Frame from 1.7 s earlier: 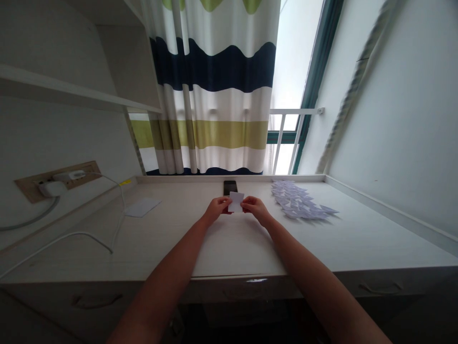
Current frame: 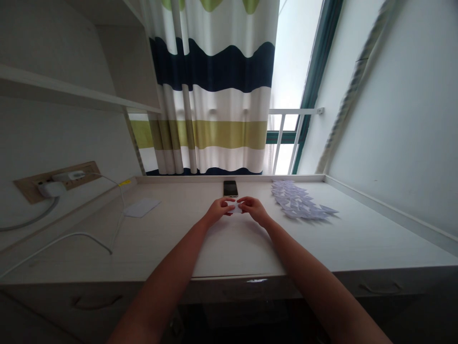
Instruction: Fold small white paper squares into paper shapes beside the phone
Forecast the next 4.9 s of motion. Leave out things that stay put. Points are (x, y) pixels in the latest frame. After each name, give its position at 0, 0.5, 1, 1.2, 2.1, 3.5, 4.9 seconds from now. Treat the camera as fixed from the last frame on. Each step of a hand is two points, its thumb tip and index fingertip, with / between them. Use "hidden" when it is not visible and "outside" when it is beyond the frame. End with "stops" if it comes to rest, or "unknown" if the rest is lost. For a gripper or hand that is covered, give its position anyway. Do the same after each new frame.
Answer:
left hand: (237, 207)/(236, 202) (238, 208)/(237, 208) (238, 209)/(236, 208) (238, 209)/(236, 208) (237, 206)/(236, 209) (236, 207)/(235, 211) (239, 207)/(238, 204)

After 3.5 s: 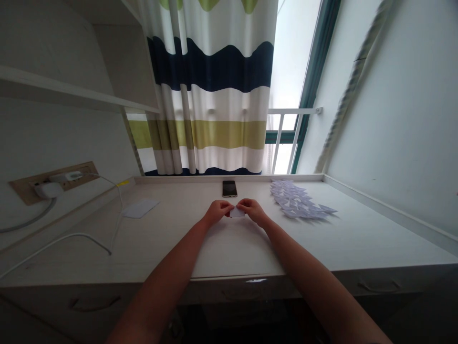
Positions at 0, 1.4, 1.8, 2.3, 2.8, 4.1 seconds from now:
small white paper square: (236, 212) (235, 207) (233, 212) (232, 214) (232, 211) (227, 202)
left hand: (235, 207)/(234, 211) (238, 207)/(237, 204) (233, 208)/(231, 204) (232, 206)/(231, 209) (231, 203)/(230, 205) (233, 204)/(229, 197)

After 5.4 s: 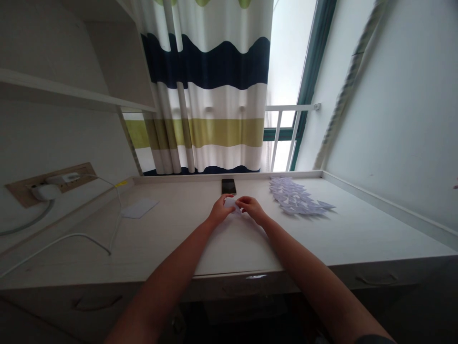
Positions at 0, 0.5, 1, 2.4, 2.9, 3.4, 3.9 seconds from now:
left hand: (234, 209)/(234, 197) (234, 211)/(233, 200) (234, 211)/(234, 200) (233, 208)/(230, 198) (236, 205)/(234, 203) (237, 205)/(234, 205) (240, 208)/(236, 207)

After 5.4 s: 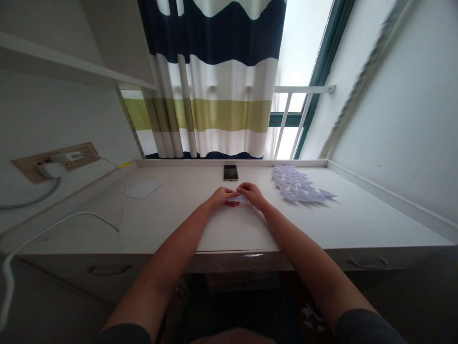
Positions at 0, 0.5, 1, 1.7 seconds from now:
left hand: (242, 193)/(239, 197) (242, 192)/(237, 199) (234, 186)/(233, 190) (237, 188)/(235, 193)

